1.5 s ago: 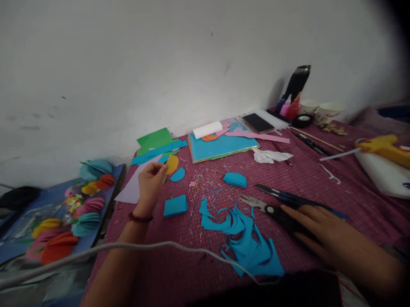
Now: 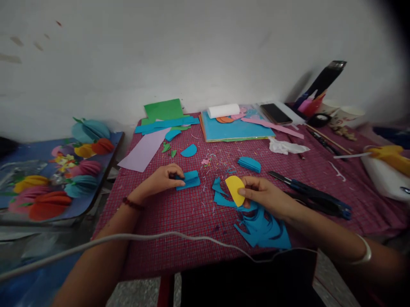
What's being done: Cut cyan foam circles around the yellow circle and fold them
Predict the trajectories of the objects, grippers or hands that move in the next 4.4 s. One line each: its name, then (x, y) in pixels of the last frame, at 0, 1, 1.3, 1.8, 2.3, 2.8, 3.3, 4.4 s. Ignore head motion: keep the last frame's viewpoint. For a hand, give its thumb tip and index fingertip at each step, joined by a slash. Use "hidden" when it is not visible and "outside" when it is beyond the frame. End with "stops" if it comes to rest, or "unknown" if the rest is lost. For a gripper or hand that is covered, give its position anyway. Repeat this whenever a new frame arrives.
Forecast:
yellow semicircle template: (236, 190) (209, 190) (207, 205) (201, 231) (196, 230) (198, 230) (202, 230) (205, 234)
folded cyan foam piece: (188, 178) (193, 189) (200, 197) (199, 225) (195, 222) (198, 224) (201, 223) (204, 227)
left hand: (184, 184)/(184, 180) (184, 188)/(198, 188) (190, 201)/(195, 187) (193, 233)/(194, 235) (188, 233)/(188, 212) (186, 235)/(190, 223) (196, 236)/(190, 243) (202, 240)/(200, 241)
right hand: (237, 192)/(240, 196) (212, 190)/(218, 190) (217, 205)/(219, 210) (214, 236)/(214, 237) (209, 231)/(208, 217) (209, 228)/(212, 228) (210, 230)/(213, 231) (216, 237)/(220, 234)

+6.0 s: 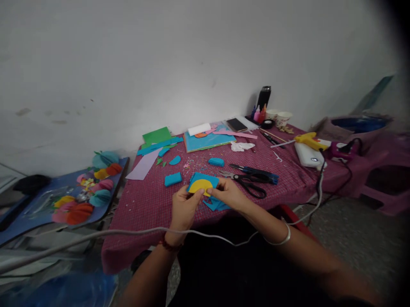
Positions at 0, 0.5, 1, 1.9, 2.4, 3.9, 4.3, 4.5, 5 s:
yellow semicircle template: (202, 187) (201, 172) (199, 172) (186, 170) (188, 169) (186, 166) (189, 167) (190, 167) (195, 170)
black-handled scissors: (238, 177) (237, 177) (238, 177) (215, 187) (213, 184) (212, 188) (212, 189) (212, 187) (215, 186)
folded cyan foam piece: (204, 181) (203, 166) (201, 165) (183, 159) (186, 158) (185, 158) (187, 157) (188, 156) (194, 160)
left hand: (203, 190)/(200, 190) (206, 177)/(202, 177) (203, 176)/(202, 174) (194, 168)/(192, 168) (197, 167)/(196, 167) (194, 168)/(190, 169) (197, 167)/(193, 167) (199, 167)/(196, 168) (206, 172)/(200, 171)
right hand: (206, 191)/(206, 191) (239, 181)/(236, 176) (252, 186)/(245, 174) (224, 211)/(209, 182) (224, 206)/(210, 181) (219, 212)/(210, 189) (225, 211)/(210, 188) (225, 210)/(209, 187) (232, 209)/(214, 186)

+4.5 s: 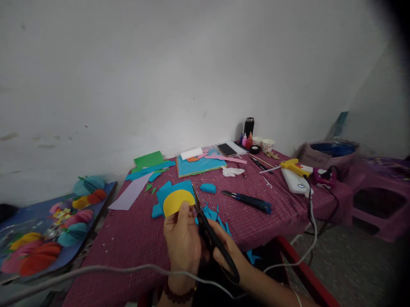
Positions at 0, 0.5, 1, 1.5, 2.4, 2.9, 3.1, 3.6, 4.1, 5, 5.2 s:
yellow semicircle template: (178, 201) (183, 204) (185, 206) (184, 206) (184, 206) (181, 205) (180, 206) (173, 206) (181, 212) stops
folded cyan foam piece: (177, 189) (182, 193) (184, 195) (183, 196) (184, 195) (183, 194) (183, 194) (178, 194) (183, 200) stops
left hand: (187, 202)/(184, 202) (195, 206)/(189, 205) (196, 207)/(189, 202) (194, 206)/(189, 206) (193, 208)/(188, 205) (189, 209)/(185, 203) (189, 209)/(183, 203) (182, 207)/(179, 203) (189, 215)/(188, 213) (188, 217)/(186, 206) (186, 219)/(186, 208)
right hand: (215, 254)/(199, 222) (222, 252)/(203, 221) (221, 250)/(205, 221) (223, 255)/(202, 225) (222, 255)/(203, 227) (216, 251)/(205, 225) (216, 251)/(204, 227) (213, 252)/(203, 226) (218, 254)/(202, 224) (221, 256)/(204, 227) (219, 258)/(204, 231)

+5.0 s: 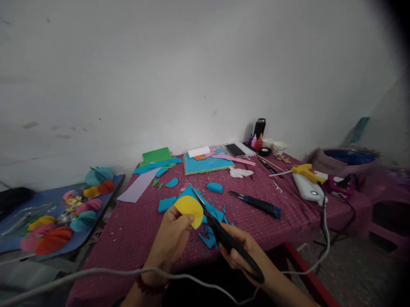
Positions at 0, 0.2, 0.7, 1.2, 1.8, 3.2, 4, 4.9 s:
yellow semicircle template: (190, 210) (189, 210) (185, 215) (183, 216) (186, 224) (191, 238) (197, 251) (194, 224)
black-handled scissors: (212, 222) (212, 222) (211, 224) (211, 223) (208, 227) (219, 230) (214, 234) (213, 214)
folded cyan foam piece: (192, 196) (192, 197) (188, 199) (186, 200) (188, 210) (189, 223) hidden hidden
left hand: (198, 215)/(197, 203) (196, 216)/(196, 206) (190, 222)/(192, 214) (188, 223)/(192, 215) (187, 235)/(194, 229) (186, 251)/(194, 253) (190, 265)/(202, 264) (194, 231)/(200, 230)
right hand: (231, 257)/(212, 226) (228, 258)/(212, 230) (229, 259)/(213, 228) (229, 255)/(214, 228) (232, 258)/(209, 236) (240, 257)/(217, 232) (245, 259)/(218, 238) (223, 228)/(214, 216)

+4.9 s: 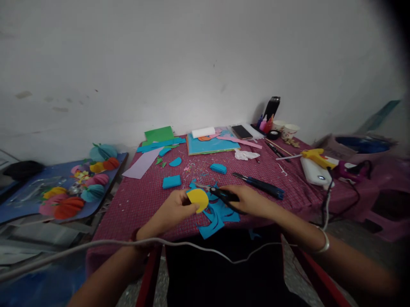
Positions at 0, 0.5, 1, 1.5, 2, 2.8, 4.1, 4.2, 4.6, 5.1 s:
yellow semicircle template: (199, 200) (200, 195) (206, 200) (206, 204) (206, 196) (202, 200) (216, 192) stops
folded cyan foam piece: hidden (195, 192) (198, 199) (200, 204) (199, 194) (190, 194) (175, 159) (178, 162) stops
left hand: (198, 206)/(204, 205) (203, 201)/(204, 198) (208, 208)/(210, 201) (208, 211)/(207, 206) (201, 203)/(202, 203) (202, 200)/(195, 190) (176, 160)/(175, 159) (177, 161)/(177, 160) (174, 186)/(174, 183) (171, 185)/(171, 181)
right hand: (227, 205)/(218, 194) (209, 204)/(207, 199) (209, 201)/(207, 199) (209, 205)/(203, 202) (209, 197)/(210, 198) (207, 200)/(208, 204) (217, 193)/(217, 197) (220, 190)/(220, 194) (217, 189)/(219, 193) (216, 190)/(219, 193)

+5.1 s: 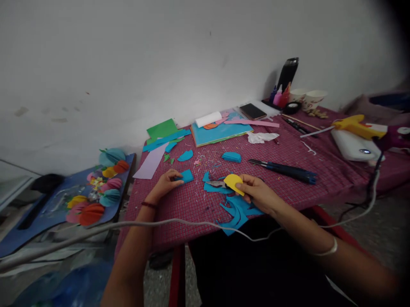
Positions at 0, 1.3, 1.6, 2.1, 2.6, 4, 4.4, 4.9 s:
yellow semicircle template: (234, 183) (233, 179) (206, 183) (196, 193) (190, 202) (190, 202) stops
folded cyan foam piece: (184, 177) (182, 174) (200, 181) (190, 190) (186, 199) (189, 199) (191, 201) (189, 195)
left hand: (183, 182)/(183, 178) (173, 177)/(177, 172) (191, 191)/(198, 183) (185, 195)/(188, 202) (178, 208)/(180, 211) (183, 205)/(186, 206) (186, 207)/(188, 202) (184, 207)/(180, 197)
right hand: (234, 184)/(238, 187) (231, 178)/(232, 179) (208, 181)/(211, 181) (200, 191)/(203, 194) (194, 199)/(194, 202) (196, 201)/(195, 201) (197, 202)/(194, 201) (195, 198)/(197, 197)

